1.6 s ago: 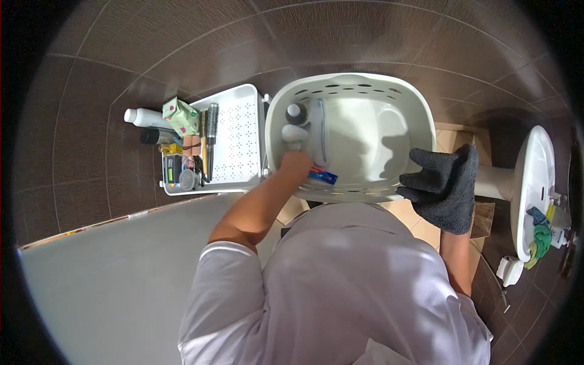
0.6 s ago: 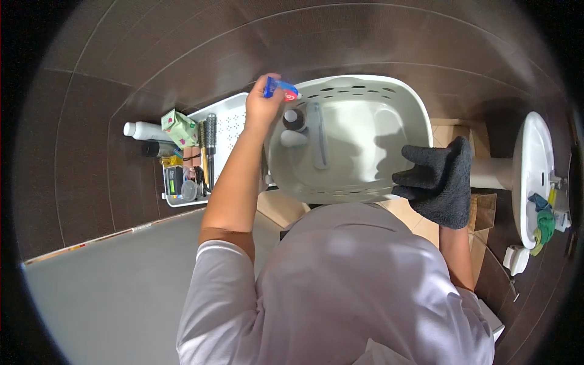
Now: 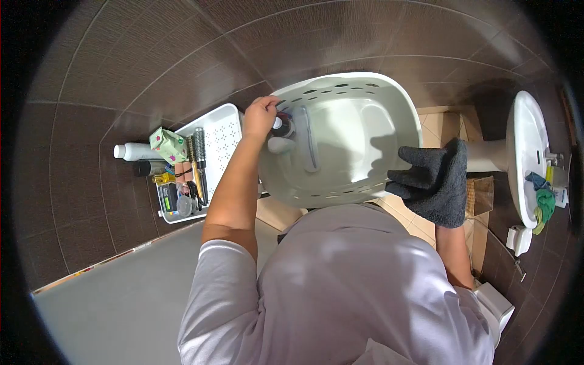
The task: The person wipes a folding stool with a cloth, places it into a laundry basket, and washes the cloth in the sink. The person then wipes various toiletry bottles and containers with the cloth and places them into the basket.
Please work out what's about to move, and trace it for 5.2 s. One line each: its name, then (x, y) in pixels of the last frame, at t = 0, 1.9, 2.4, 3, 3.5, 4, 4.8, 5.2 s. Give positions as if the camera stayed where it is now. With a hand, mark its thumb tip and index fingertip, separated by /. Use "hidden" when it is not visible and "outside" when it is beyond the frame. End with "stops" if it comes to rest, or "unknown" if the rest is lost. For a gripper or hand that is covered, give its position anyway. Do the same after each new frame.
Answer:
dark gray cloth: (435, 182) (452, 270) (472, 296) (493, 293) (489, 252) (491, 198) (411, 265) (407, 315)
blue and red toothpaste tube: (282, 116) (295, 129) (295, 129) (295, 129) hidden hidden hidden hidden
left hand: (273, 101)/(275, 96) (355, 209)/(368, 189) (388, 219)/(398, 199) (332, 254)/(325, 244) (368, 262)/(358, 252) (345, 254)/(335, 250) (423, 278)/(417, 279) (431, 283)/(429, 283)
right hand: (399, 187)/(415, 155) (447, 253)/(451, 247) (474, 283)/(471, 280) (489, 278)/(485, 275) (479, 241)/(476, 228) (456, 198)/(449, 181) (404, 283)/(386, 287) (407, 319)/(393, 326)

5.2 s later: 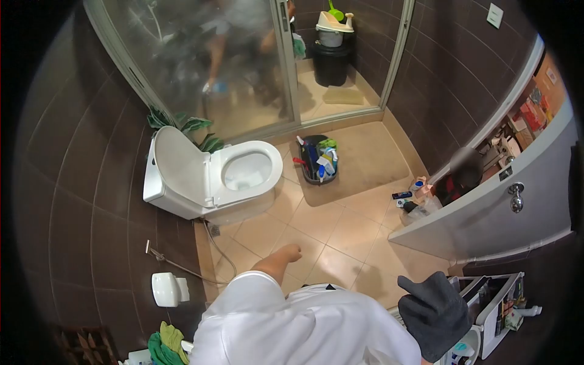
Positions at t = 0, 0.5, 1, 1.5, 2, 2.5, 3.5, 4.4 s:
dark gray cloth: (433, 313) (431, 327) (430, 332) (431, 325) (435, 307) (444, 266) (329, 174) (317, 141)
left hand: (301, 254)/(299, 249) (301, 254)/(300, 249) (304, 252)/(303, 247) (304, 253)/(302, 247) (295, 259)/(294, 253) (286, 268)/(283, 263) (241, 257)/(238, 256) (238, 92)/(282, 86)
right hand: (427, 304)/(438, 294) (423, 307)/(434, 299) (422, 308)/(432, 302) (421, 297)/(430, 292) (421, 276)/(429, 271) (430, 252)/(437, 245) (315, 181)/(314, 176) (304, 159)/(292, 148)

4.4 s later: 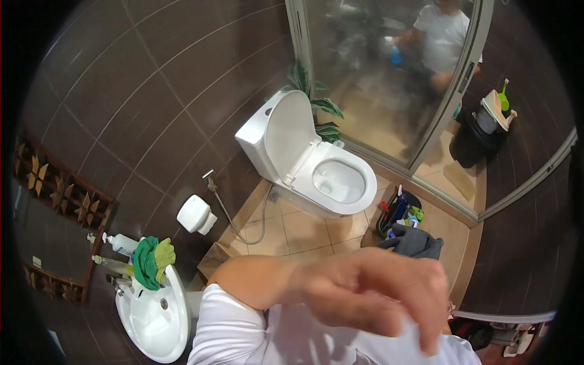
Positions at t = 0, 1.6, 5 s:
dark gray cloth: (413, 244) (423, 265) (435, 280)
left hand: (392, 339)/(420, 348) (528, 148)/(505, 34) unknown
right hand: (391, 249)/(391, 230) (405, 262)/(404, 248) (422, 279)/(425, 270)

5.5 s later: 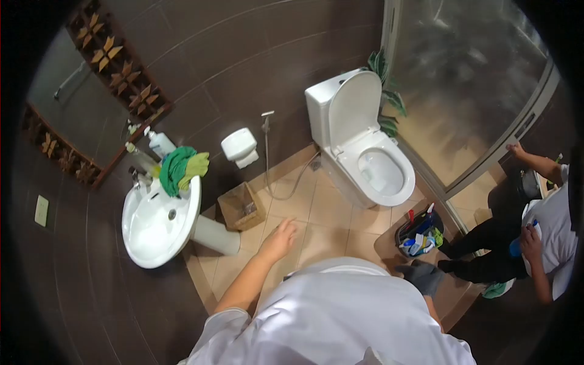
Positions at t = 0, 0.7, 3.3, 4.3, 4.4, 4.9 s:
dark gray cloth: (421, 276) (360, 287) (388, 212) (397, 270) (400, 270) (403, 266)
left hand: (294, 236)/(295, 228) (223, 286)/(221, 287) (245, 286)/(243, 286) (249, 274)/(246, 273) (249, 275)/(245, 275) (252, 273)/(250, 274)
right hand: (409, 272)/(417, 264) (355, 282)/(366, 277) (389, 202)/(384, 202) (408, 255)/(399, 261) (410, 255)/(402, 260) (417, 254)/(408, 259)

